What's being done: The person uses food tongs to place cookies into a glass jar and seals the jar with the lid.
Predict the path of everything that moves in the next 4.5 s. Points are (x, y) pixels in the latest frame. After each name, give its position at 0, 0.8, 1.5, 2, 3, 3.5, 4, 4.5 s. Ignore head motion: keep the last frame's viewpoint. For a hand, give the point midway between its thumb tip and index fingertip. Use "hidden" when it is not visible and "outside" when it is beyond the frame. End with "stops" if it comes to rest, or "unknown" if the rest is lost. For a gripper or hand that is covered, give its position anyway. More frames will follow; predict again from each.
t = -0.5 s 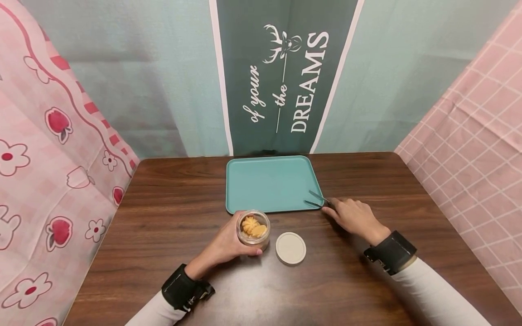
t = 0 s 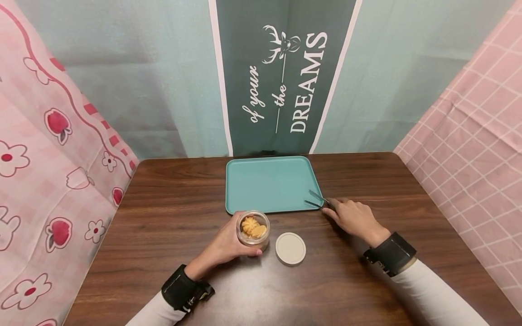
round white jar lid: (290, 248) (290, 248) (290, 248) (290, 248) (290, 247) (289, 247) (296, 232) (293, 219)
right hand: (333, 206) (335, 208) (316, 211) (297, 241) (290, 259) (290, 258) (299, 242) (295, 228)

